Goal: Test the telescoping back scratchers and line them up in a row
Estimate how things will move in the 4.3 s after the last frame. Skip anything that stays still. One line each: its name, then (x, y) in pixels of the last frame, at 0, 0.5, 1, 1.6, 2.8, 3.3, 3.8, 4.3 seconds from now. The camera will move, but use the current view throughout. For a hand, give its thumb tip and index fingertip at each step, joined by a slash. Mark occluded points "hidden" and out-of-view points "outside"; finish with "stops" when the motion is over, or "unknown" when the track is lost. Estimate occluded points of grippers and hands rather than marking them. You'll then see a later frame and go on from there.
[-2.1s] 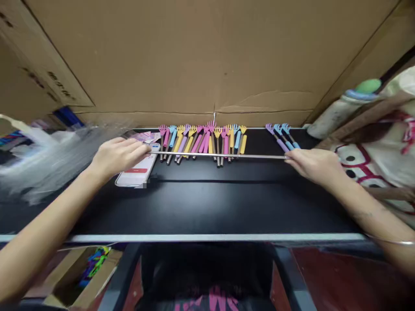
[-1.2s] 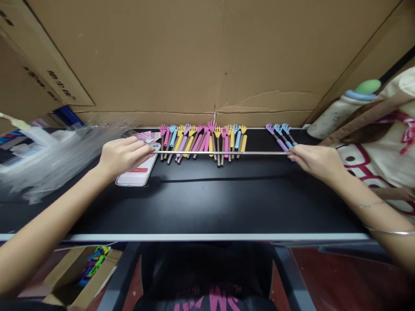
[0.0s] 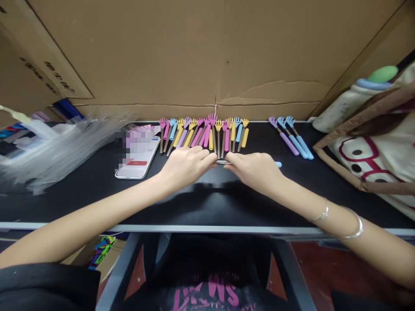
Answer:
light blue telescoping back scratcher: (225, 162) (217, 140) (221, 147) (226, 156) (221, 144) (208, 153) (209, 152) (229, 146)
left hand: (216, 163)/(207, 163) (148, 134)/(135, 141) (144, 142)/(142, 146) (214, 156)/(206, 158) (149, 139)/(143, 139) (207, 152)/(202, 153) (192, 149)/(183, 153) (158, 144)/(154, 142)
right hand: (224, 164)/(230, 162) (277, 144)/(290, 146) (289, 149)/(301, 152) (222, 159)/(230, 159) (279, 149)/(278, 145) (238, 155)/(244, 156) (261, 150)/(270, 156) (288, 148)/(288, 148)

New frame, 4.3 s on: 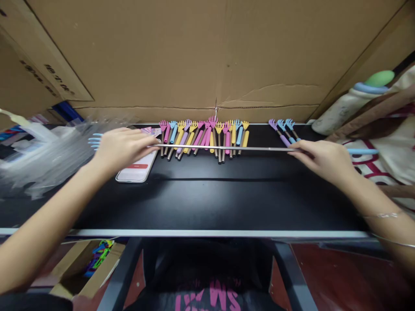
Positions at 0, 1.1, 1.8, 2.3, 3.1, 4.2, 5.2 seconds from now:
light blue telescoping back scratcher: (230, 149) (207, 142) (211, 141) (221, 150) (223, 151) (225, 158) (226, 155)
left hand: (160, 148)/(155, 146) (89, 126)/(86, 126) (80, 116)/(120, 114) (149, 126)/(167, 113) (165, 132)/(173, 127) (193, 141)/(197, 119) (198, 153)/(197, 150)
right hand: (289, 151)/(288, 151) (329, 138)/(337, 138) (314, 136)/(304, 128) (283, 149)/(276, 137) (277, 136)/(274, 144) (257, 146)/(245, 142) (245, 160)/(243, 157)

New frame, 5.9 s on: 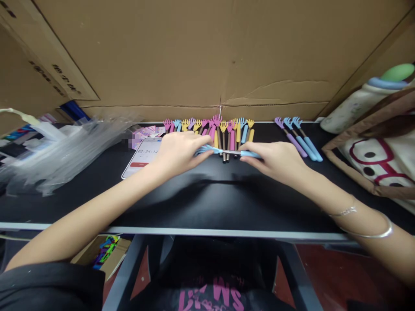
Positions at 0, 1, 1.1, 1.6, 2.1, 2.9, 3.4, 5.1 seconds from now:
light blue telescoping back scratcher: (232, 152) (225, 144) (226, 144) (225, 140) (237, 154) (231, 147) (230, 144) (214, 136)
left hand: (212, 149)/(206, 146) (136, 135)/(125, 141) (133, 136)/(121, 142) (142, 136)/(141, 139) (210, 150)/(203, 152) (187, 148)/(179, 147) (146, 140)/(143, 145) (85, 123)/(74, 121)
right hand: (241, 157)/(243, 152) (309, 144)/(323, 148) (313, 147)/(328, 148) (303, 146)/(306, 142) (248, 153)/(252, 152) (268, 149)/(274, 149) (307, 147)/(316, 146) unknown

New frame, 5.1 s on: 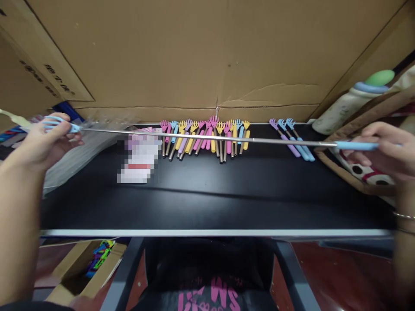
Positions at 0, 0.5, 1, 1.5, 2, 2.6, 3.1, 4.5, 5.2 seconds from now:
light blue telescoping back scratcher: (211, 137) (215, 136) (215, 135) (214, 135) (213, 139) (217, 133) (226, 141) (227, 147) (228, 152)
left hand: (79, 125)/(68, 122) (112, 127)/(106, 123) (110, 133)/(95, 118) (96, 120)/(93, 120) (89, 121)/(92, 119) (79, 118)/(95, 107) (105, 139)/(125, 113) (169, 129)/(172, 124) (172, 136)/(169, 112)

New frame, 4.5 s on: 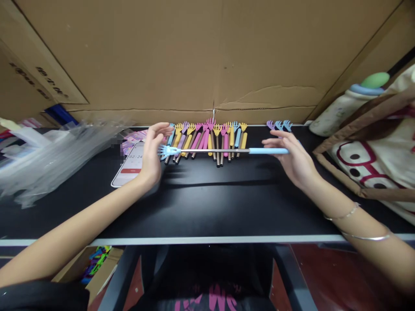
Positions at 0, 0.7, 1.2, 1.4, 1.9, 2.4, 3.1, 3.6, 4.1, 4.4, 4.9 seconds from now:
light blue telescoping back scratcher: (224, 150) (224, 155) (225, 161) (223, 161) (221, 158) (232, 159) (228, 168) (227, 170) (222, 150) (219, 149) (215, 156)
left hand: (163, 134)/(167, 127) (167, 141)/(163, 116) (183, 148)/(182, 124) (183, 149)/(183, 126) (187, 144)/(190, 119) (200, 158)/(206, 149) (207, 168)/(207, 164) (211, 167)/(209, 172) (134, 146)/(127, 151) (117, 147)/(110, 152) (105, 147)/(102, 143)
right hand: (281, 137)/(272, 133) (285, 138)/(278, 123) (274, 141)/(261, 127) (266, 141)/(254, 129) (260, 140)/(245, 140) (261, 145)/(261, 142) (234, 168)/(239, 166) (231, 168)/(228, 169) (303, 146)/(311, 154) (307, 149)/(318, 154) (319, 145)/(310, 161)

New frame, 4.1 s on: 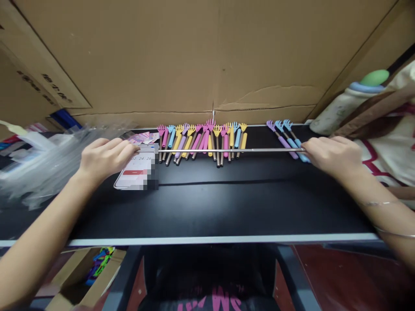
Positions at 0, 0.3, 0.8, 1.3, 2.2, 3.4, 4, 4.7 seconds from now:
light blue telescoping back scratcher: (222, 150) (218, 150) (215, 156) (211, 137) (212, 139) (223, 147) (218, 148) (223, 161)
left hand: (135, 148)/(129, 153) (119, 150)/(112, 154) (108, 150)/(104, 146) unknown
right hand: (303, 145)/(311, 153) (307, 148)/(318, 153) (318, 144)/(309, 159) (354, 121)/(351, 131) (346, 126)/(334, 114) (291, 131)/(282, 129) (289, 133)/(286, 114) (270, 149)/(259, 122)

